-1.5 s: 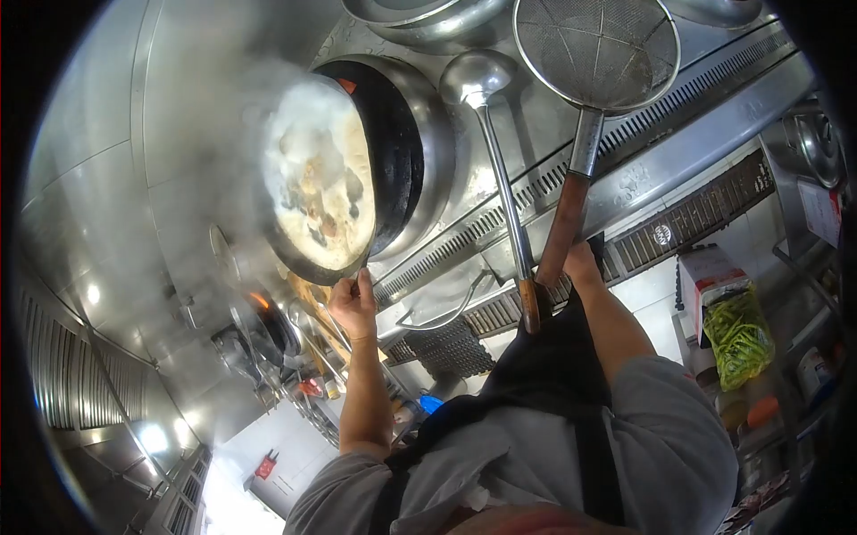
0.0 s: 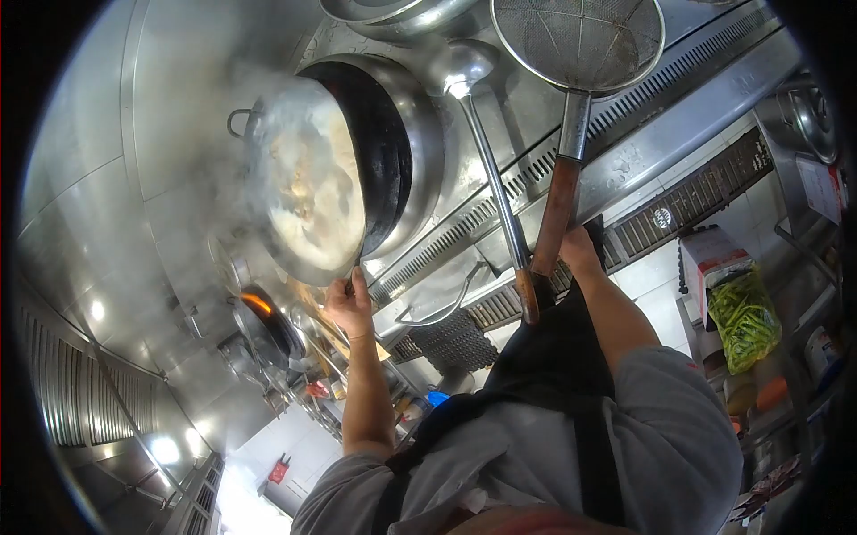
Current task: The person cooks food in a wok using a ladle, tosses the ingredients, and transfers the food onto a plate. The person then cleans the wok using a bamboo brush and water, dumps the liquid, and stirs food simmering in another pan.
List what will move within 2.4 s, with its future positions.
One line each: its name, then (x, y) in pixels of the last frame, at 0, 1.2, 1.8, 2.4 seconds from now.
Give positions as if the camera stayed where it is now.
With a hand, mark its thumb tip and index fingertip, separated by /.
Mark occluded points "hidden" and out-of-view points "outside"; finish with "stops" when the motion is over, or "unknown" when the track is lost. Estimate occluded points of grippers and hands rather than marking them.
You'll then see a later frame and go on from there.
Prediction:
steel ladle with wooden handle: (491, 177) (458, 228) (329, 255) (345, 340)
left hand: (356, 266)/(353, 285) (428, 377)/(427, 369) (459, 376)/(462, 379) (443, 364)/(444, 363)
right hand: (553, 231)/(556, 227) (491, 282)/(497, 251) (433, 340)/(432, 301) (427, 402)/(429, 372)

